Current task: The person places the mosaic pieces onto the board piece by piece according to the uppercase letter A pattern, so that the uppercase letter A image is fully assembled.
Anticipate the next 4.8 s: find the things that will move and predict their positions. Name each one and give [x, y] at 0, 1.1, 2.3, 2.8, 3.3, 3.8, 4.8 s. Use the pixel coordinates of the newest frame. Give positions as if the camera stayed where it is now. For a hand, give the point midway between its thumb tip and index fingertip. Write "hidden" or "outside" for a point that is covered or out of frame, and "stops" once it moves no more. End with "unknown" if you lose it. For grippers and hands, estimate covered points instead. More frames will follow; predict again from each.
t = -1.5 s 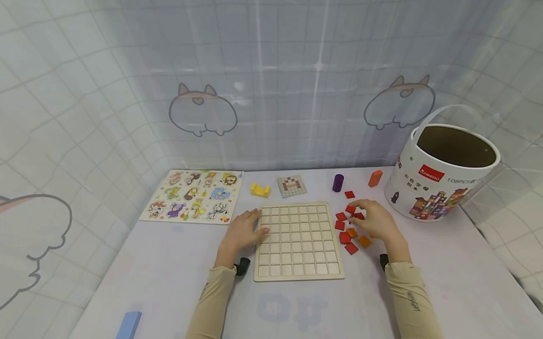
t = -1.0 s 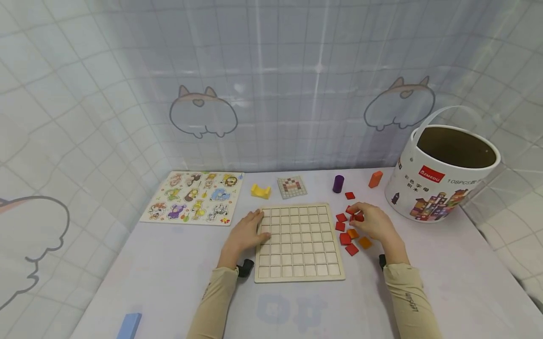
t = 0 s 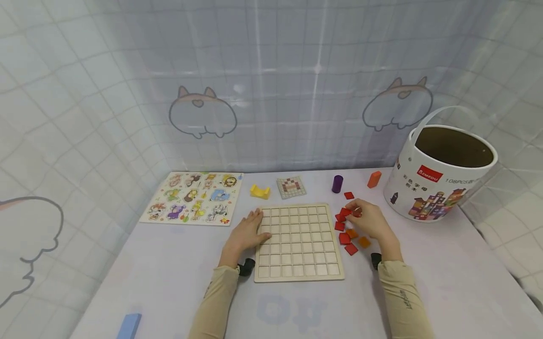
red square mosaic tile: [345, 212] [288, 205] [294, 209] stops
right hand: [341, 214] [283, 207] [288, 208] [289, 208] [292, 215] [302, 204] [350, 186]

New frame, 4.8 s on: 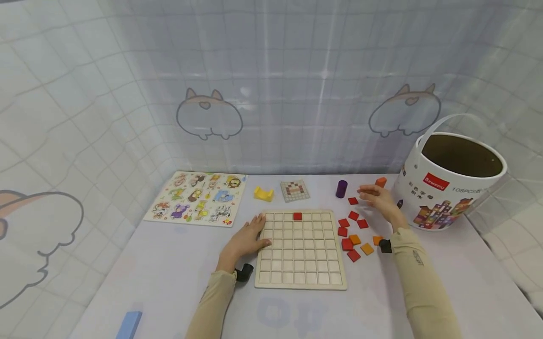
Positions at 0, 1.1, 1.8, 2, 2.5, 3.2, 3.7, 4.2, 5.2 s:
red square mosaic tile: [353, 201] [354, 202] [345, 201] [338, 200] [321, 202] [292, 213] [288, 219] [287, 223] [288, 224]
right hand: [354, 191] [347, 204] [339, 202] [332, 201] [314, 203] [284, 213] [279, 220] [278, 222] [330, 206]

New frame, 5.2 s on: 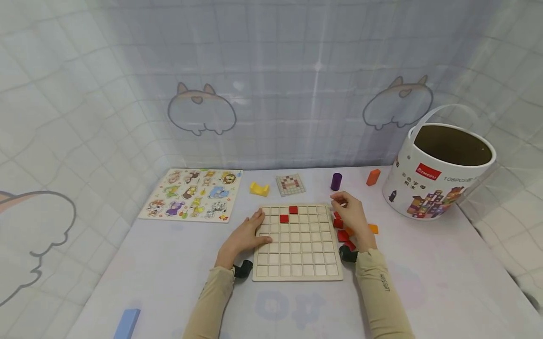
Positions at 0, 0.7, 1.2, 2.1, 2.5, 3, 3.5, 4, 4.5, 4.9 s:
red square mosaic tile: hidden [349, 207] [347, 207] [318, 202] [306, 209] [303, 213] [303, 217] stops
right hand: [326, 199] [343, 206] [342, 207] [311, 201] [298, 207] [295, 213] [294, 216] [310, 204] [331, 202] [345, 208]

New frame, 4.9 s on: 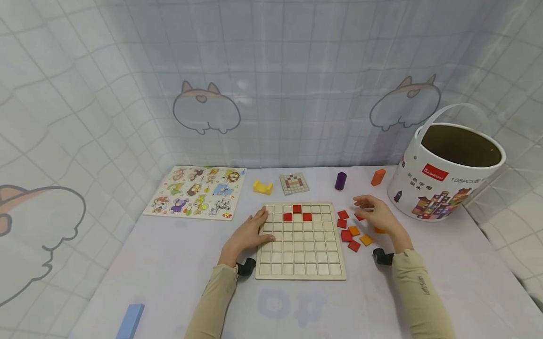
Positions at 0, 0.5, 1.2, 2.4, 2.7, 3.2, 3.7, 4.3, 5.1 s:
red square mosaic tile: [360, 217] [361, 217] [361, 215] [332, 203] [318, 201] [288, 206] [278, 218] [278, 223] [278, 226]
right hand: [349, 208] [352, 218] [353, 214] [324, 201] [309, 199] [279, 204] [267, 217] [266, 223] [269, 222]

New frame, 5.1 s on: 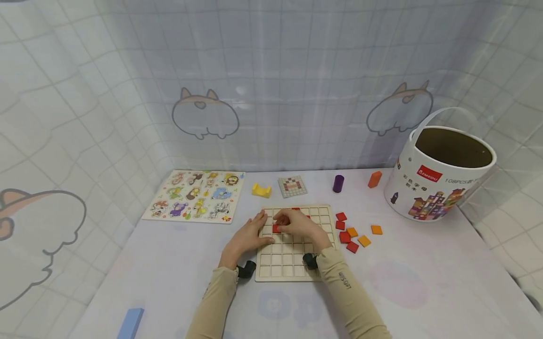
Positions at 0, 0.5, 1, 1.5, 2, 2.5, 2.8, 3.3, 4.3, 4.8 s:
red square mosaic tile: [341, 217] [341, 217] [341, 217] [341, 217] [342, 217] [343, 213] [341, 208] [326, 203] [289, 213] [281, 222]
right hand: [268, 225] [284, 212] [321, 204] [336, 213] [337, 216] [337, 214] [336, 209] [321, 203] [282, 213] [275, 223]

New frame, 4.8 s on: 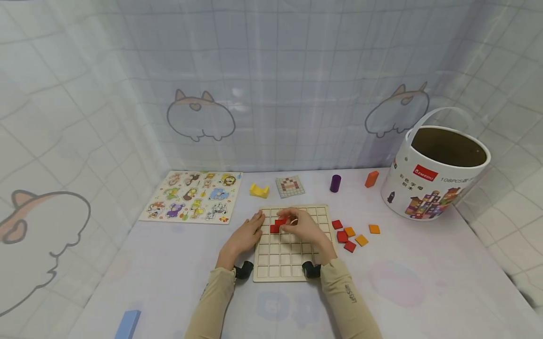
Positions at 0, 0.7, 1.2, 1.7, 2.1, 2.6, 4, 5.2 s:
red square mosaic tile: [279, 222] [276, 232] [277, 237] stops
right hand: [272, 222] [268, 233] [267, 235] [267, 236] [265, 239] [270, 235] [343, 230] [336, 239]

